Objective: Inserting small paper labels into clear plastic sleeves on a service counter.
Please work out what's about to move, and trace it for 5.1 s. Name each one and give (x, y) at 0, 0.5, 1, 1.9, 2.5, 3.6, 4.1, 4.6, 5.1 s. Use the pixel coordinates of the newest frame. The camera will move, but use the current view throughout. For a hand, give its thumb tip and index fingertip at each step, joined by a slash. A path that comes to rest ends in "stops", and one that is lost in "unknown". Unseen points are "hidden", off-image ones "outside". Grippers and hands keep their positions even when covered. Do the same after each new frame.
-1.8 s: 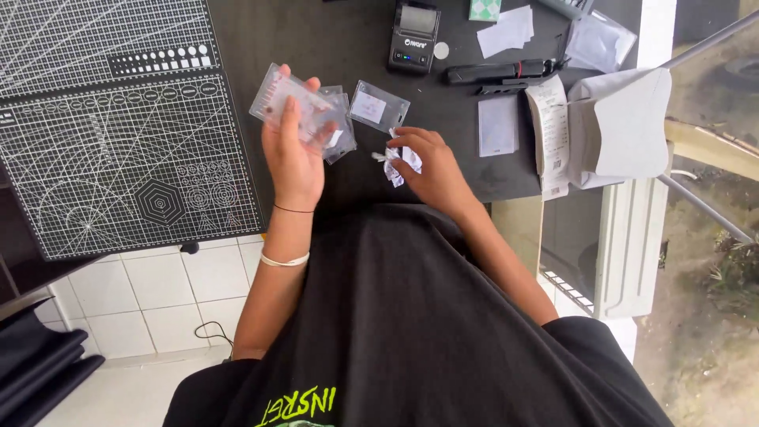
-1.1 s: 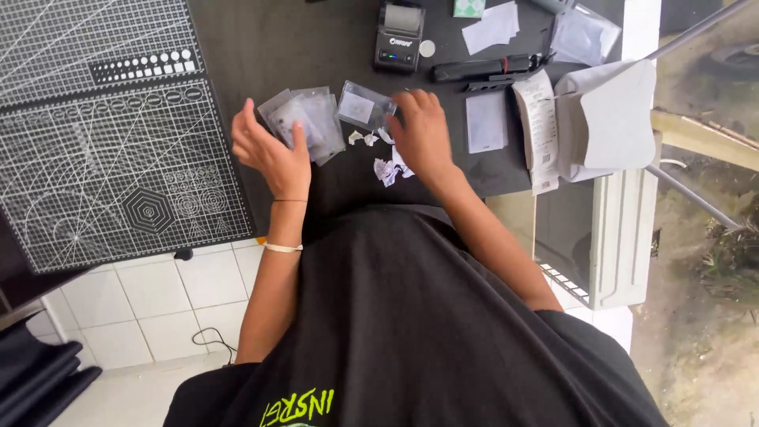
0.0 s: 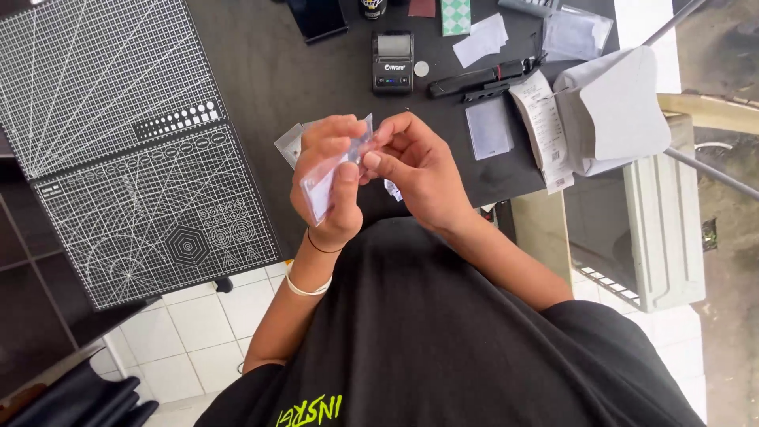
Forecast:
clear plastic badge sleeve: (336, 170) (330, 174) (323, 183) (332, 187) (302, 172) (304, 165) (303, 161) (288, 156) (317, 156)
stack of clear plastic sleeves: (291, 144) (291, 144) (291, 144) (291, 144) (291, 144) (291, 144) (291, 144) (291, 144) (325, 153)
crumpled white paper scraps: (394, 190) (394, 190) (394, 190) (394, 190) (394, 190) (394, 190) (394, 190) (394, 190) (402, 159)
small white paper label: (320, 192) (314, 196) (308, 201) (318, 205) (286, 181) (292, 165) (302, 173) hidden hidden
left hand: (352, 168)/(342, 142) (344, 170)/(344, 151) (331, 174)/(340, 162) (337, 178)/(354, 165) (281, 166)/(309, 157) (254, 141)/(289, 146) (252, 144)/(286, 141) (285, 135)/(282, 110) (322, 163)/(307, 154)
right hand: (368, 156)/(377, 139) (360, 160)/(368, 138) (348, 162)/(356, 147) (355, 158)/(364, 144) (333, 198)/(322, 152) (319, 179)/(303, 159) (312, 190)/(301, 171) (418, 167)/(405, 153) (366, 186)/(374, 176)

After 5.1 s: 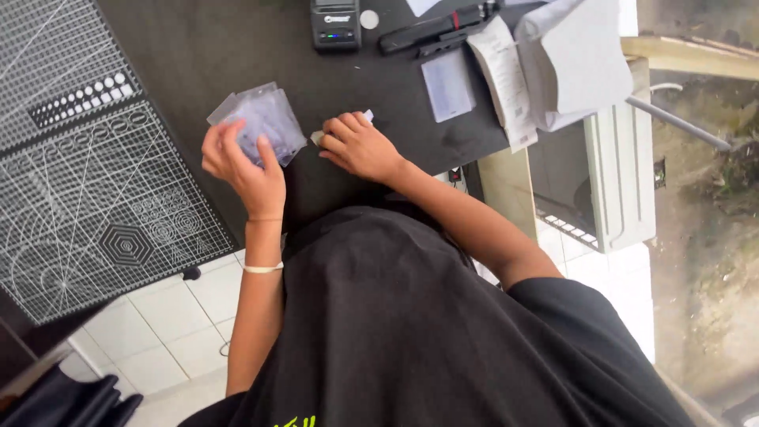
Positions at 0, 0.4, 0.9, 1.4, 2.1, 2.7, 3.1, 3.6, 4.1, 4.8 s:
stack of clear plastic sleeves: (261, 123) (258, 122) (283, 125) (304, 129) (384, 197) (571, 262) (364, 161) (419, 143) (457, 78) (388, 113)
crumpled white paper scraps: (350, 126) (363, 115) (402, 131) (444, 148) (528, 340) hidden hidden hidden hidden hidden
thin neat stack of clear sleeves: (448, 85) (448, 85) (448, 85) (448, 85) (448, 85) (448, 85) (448, 85) (448, 85) (436, 77) (382, 111)
left hand: (263, 134)/(243, 124) (264, 152)/(244, 146) (303, 130)/(245, 100) (316, 128)/(265, 107) (334, 145)/(323, 126) (423, 201)/(422, 194) (330, 150)/(327, 131) (392, 156)/(398, 99) (391, 128)/(380, 90) (369, 162)/(349, 112)
right hand: (319, 156)/(327, 143) (368, 85)/(370, 90) (353, 155)/(344, 148) (424, 101)/(415, 129) (512, 321)/(512, 322) (439, 214)/(443, 197) (344, 146)/(346, 139) (390, 145)/(398, 128) (432, 94)/(473, 66) (393, 126)/(396, 111)

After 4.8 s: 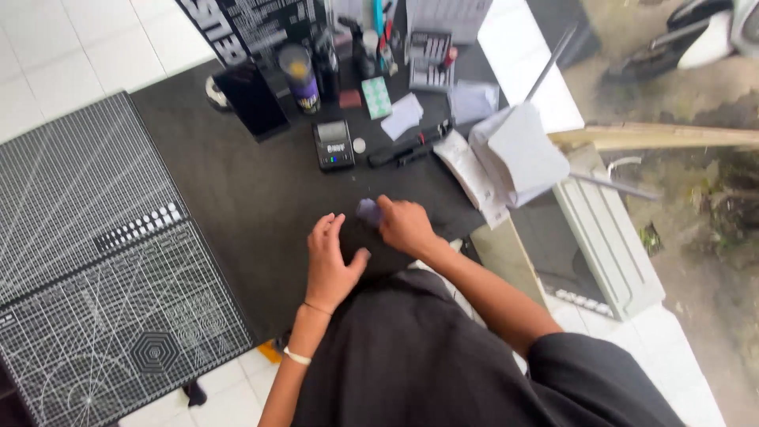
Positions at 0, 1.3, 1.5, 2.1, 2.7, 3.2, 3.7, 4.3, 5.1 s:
stack of clear plastic sleeves: (371, 212) (334, 232) (324, 232) (313, 237) (291, 244) (288, 245) (275, 247) (294, 282) (308, 261)
loose bunch of clear sleeves: (473, 102) (470, 101) (465, 101) (476, 78) (474, 105) (294, 237) (283, 242) hidden hidden
left hand: (363, 252)/(343, 215) (348, 251)/(320, 199) (343, 247)/(305, 203) (335, 247)/(290, 209) (299, 246)/(259, 224) (277, 262)/(267, 248) (284, 267)/(268, 264) (285, 299)/(258, 287) (318, 277)/(275, 261)
right hand: (381, 222)/(382, 211) (489, 102)/(483, 81) (468, 115)/(468, 81) (495, 79)/(485, 73) (458, 131)/(461, 101) (295, 262)/(302, 217) (294, 257)/(281, 238) (321, 290)/(302, 262) (328, 255)/(316, 248)

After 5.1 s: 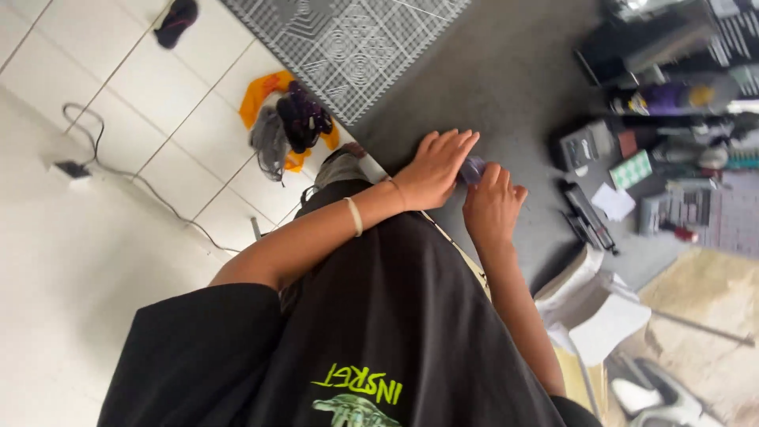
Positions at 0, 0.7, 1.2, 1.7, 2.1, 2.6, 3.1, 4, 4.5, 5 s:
stack of clear plastic sleeves: (472, 171) (478, 226) (474, 240) (468, 213) (464, 202) (507, 208) (533, 222) (527, 226) (439, 191) (402, 183)
clear plastic sleeve: hidden hidden hidden hidden (452, 182) (451, 156) (482, 41) stops
clear plastic sleeve: hidden hidden hidden hidden hidden hidden (491, 196) (518, 54) stops
left hand: (452, 184)/(476, 139) (469, 239)/(503, 191) (469, 260)/(493, 201) (470, 250)/(467, 176) (448, 211)/(441, 189) (478, 181)/(473, 171) (518, 204)/(508, 190) (504, 139)/(475, 116) (313, 184)/(310, 181) (315, 186)/(314, 165)
right hand: (477, 187)/(489, 176) (474, 217)/(466, 207) (470, 212)/(452, 202) (460, 208)/(451, 193) (456, 210)/(456, 189) (491, 207)/(502, 197) (525, 221)/(529, 215) (527, 215)/(522, 207) (424, 185)/(428, 182) (383, 180)/(392, 178)

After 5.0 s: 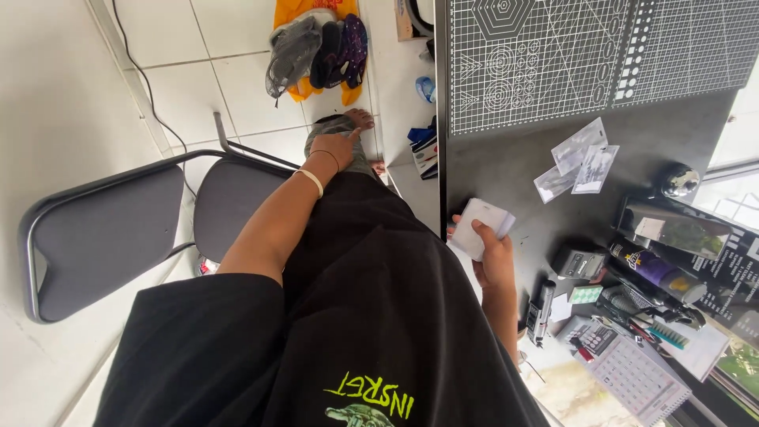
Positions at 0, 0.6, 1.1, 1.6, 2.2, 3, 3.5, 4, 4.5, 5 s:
stack of clear plastic sleeves: (482, 229) (475, 233) (479, 235) (485, 231) (547, 276) (531, 340) (575, 381) (598, 389) (593, 393) (604, 418)
clear plastic sleeve: hidden hidden hidden hidden (553, 187) (563, 148) stops
left hand: (347, 151)/(356, 130) (318, 161)/(315, 141) (321, 160)/(304, 134) (453, 238)/(443, 208) (579, 220)/(555, 203) (511, 351)/(588, 369) (560, 373)/(635, 419) (580, 423)/(684, 414) (565, 401)/(659, 424) (583, 407)/(672, 396)
right hand: (471, 218)/(469, 216) (466, 228)/(461, 222) (469, 227)/(466, 225) (471, 225)/(472, 215) (540, 274)/(542, 256) (527, 333)/(527, 326) (570, 383)/(588, 379) (597, 398)/(604, 367) (612, 406)/(603, 380) outside

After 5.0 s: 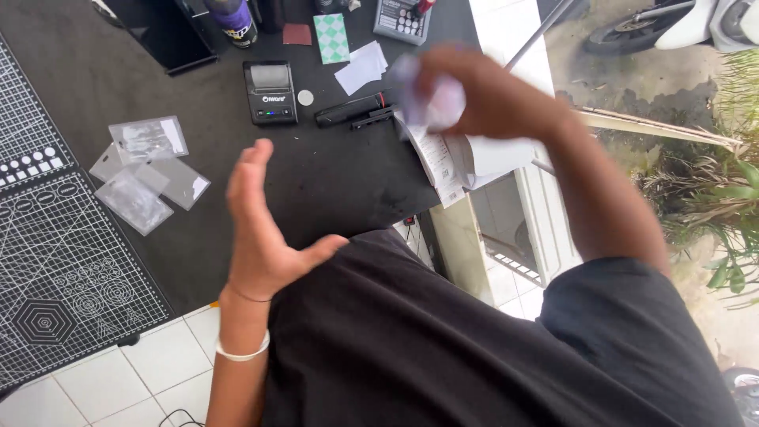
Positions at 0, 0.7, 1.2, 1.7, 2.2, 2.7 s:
stack of clear plastic sleeves: (425, 95) (449, 52) stops
left hand: (341, 235)/(257, 167) (245, 255)/(228, 238) (237, 255)/(227, 238) (213, 272)/(207, 257) (114, 220)/(98, 207) (110, 234)/(105, 226)
right hand: (435, 136)/(430, 93) (462, 65)/(447, 47) (463, 78)/(445, 37) (461, 76)/(440, 22) (383, 83)/(379, 82) (342, 86)/(365, 61)

